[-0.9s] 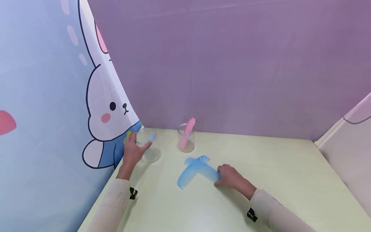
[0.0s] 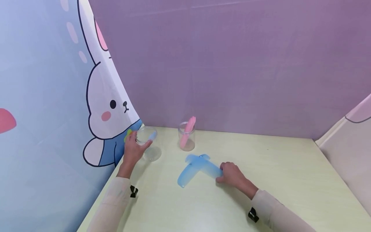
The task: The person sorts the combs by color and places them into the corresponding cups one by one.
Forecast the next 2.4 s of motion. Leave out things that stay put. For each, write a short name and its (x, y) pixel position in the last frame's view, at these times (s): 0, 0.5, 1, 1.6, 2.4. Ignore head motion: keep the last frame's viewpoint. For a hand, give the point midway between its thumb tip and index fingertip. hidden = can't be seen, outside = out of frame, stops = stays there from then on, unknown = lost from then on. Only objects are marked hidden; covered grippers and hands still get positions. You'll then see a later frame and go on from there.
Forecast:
translucent blue comb: (205, 165) (201, 159) (190, 152) (181, 146) (171, 139)
right hand: (219, 176) (214, 169) (203, 163) (194, 157) (184, 146)

